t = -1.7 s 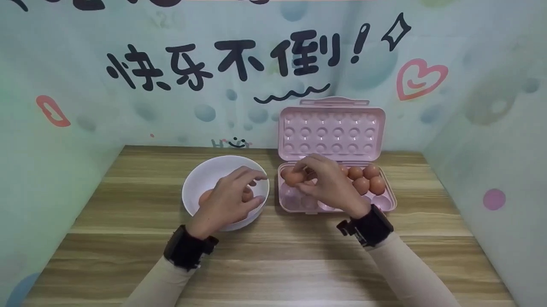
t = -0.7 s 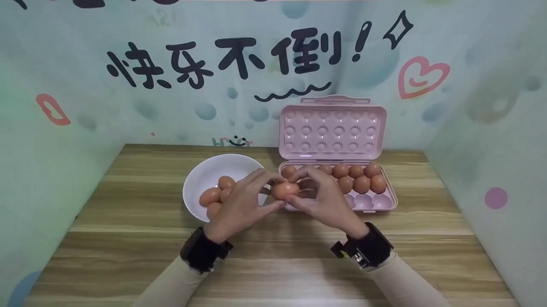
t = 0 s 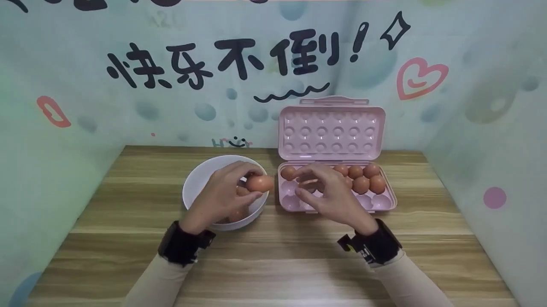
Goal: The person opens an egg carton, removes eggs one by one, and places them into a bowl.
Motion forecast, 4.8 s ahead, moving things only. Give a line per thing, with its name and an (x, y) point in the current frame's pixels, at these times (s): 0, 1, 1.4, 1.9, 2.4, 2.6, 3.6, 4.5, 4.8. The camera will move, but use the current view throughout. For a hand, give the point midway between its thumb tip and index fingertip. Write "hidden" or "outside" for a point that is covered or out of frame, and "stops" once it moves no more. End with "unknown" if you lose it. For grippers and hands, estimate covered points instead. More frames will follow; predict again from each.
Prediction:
brown egg: (261, 183) (207, 178) (209, 178) (209, 184) stops
left hand: (259, 178) (208, 171) (209, 173) (209, 177) (215, 177) (223, 174) (281, 183) (281, 181) (279, 177)
right hand: (292, 178) (304, 171) (306, 170) (309, 170) (310, 169) (309, 171) (301, 182) (301, 183) (301, 174)

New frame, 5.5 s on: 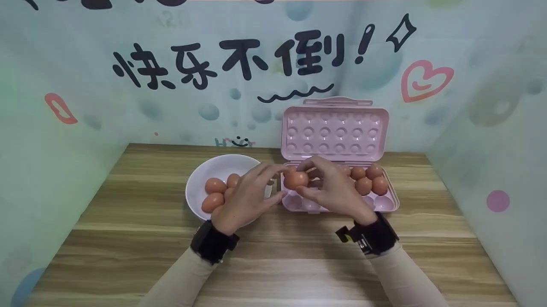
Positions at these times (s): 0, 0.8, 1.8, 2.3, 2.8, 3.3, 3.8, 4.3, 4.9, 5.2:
brown egg: (296, 179) (281, 180) (208, 178) (207, 185) (207, 190) (207, 193) stops
left hand: (286, 175) (283, 175) (211, 173) (206, 179) (206, 182) (208, 184) (249, 179) (289, 179) (302, 186) (301, 186)
right hand: (296, 175) (291, 176) (305, 169) (305, 171) (304, 172) (306, 171) (318, 170) (322, 176) (325, 187) (325, 187)

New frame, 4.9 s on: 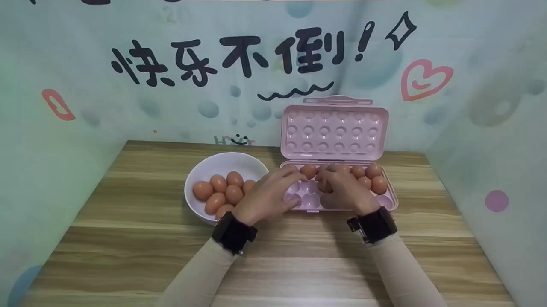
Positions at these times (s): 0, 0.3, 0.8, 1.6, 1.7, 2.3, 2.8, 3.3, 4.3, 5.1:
brown egg: (325, 185) (325, 184) (327, 178) (305, 174) (303, 175) (293, 174) (270, 169) (228, 185) (205, 199) (204, 201)
left hand: (302, 183) (301, 184) (300, 177) (302, 169) (302, 169) (294, 168) (271, 166) (227, 182) (205, 194) (241, 183)
right hand: (325, 186) (325, 186) (323, 174) (304, 168) (303, 168) (305, 167) (312, 163) (314, 164) (317, 165) (328, 165)

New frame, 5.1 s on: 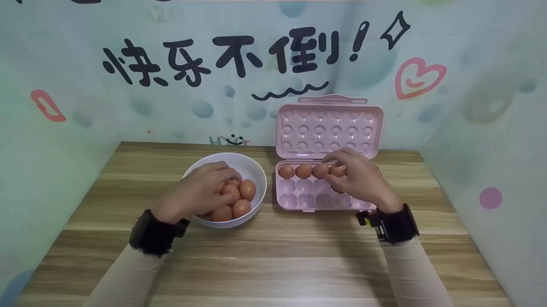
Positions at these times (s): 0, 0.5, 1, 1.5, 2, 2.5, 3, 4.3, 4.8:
brown egg: (338, 185) (338, 185) (340, 184) (339, 184) (339, 184) (329, 175) (309, 182) (267, 176) (254, 185)
left hand: (235, 184) (270, 185) (289, 189) (295, 189) (296, 188) (298, 180) (301, 181) (270, 170) (254, 181)
right hand: (323, 165) (332, 173) (335, 181) (339, 186) (338, 184) (326, 172) (308, 177) (317, 171) (321, 170)

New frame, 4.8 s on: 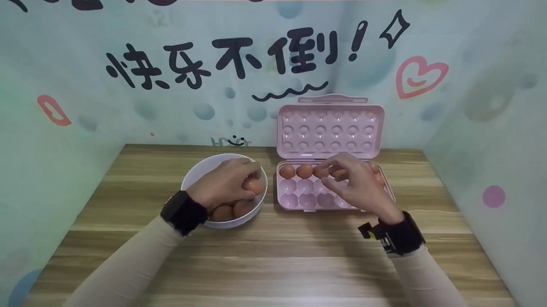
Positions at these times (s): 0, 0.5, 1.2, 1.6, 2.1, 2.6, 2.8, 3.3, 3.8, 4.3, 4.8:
brown egg: (359, 181) (359, 181) (359, 181) (359, 181) (359, 181) (355, 183) (356, 183) (356, 184) (356, 183) (328, 175) (308, 186)
left hand: (253, 181) (249, 187) (255, 183) (273, 181) (296, 184) (313, 191) (315, 194) (316, 196) (314, 190) (309, 179) (309, 181)
right hand: (320, 170) (322, 169) (331, 167) (339, 165) (347, 169) (352, 174) (352, 176) (355, 183) (355, 179) (328, 172) (309, 180)

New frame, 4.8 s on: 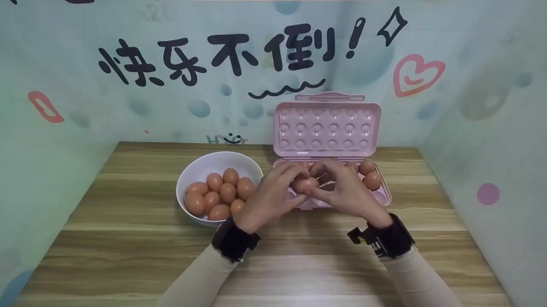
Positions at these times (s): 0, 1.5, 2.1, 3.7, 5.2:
brown egg: (305, 184) (218, 196) stops
brown egg: (372, 181) hidden hidden (369, 182) (325, 172)
left hand: (306, 180) (219, 189) (219, 189) (296, 190) (296, 176)
right hand: (306, 178) (326, 168) (326, 169) (365, 172) (324, 168)

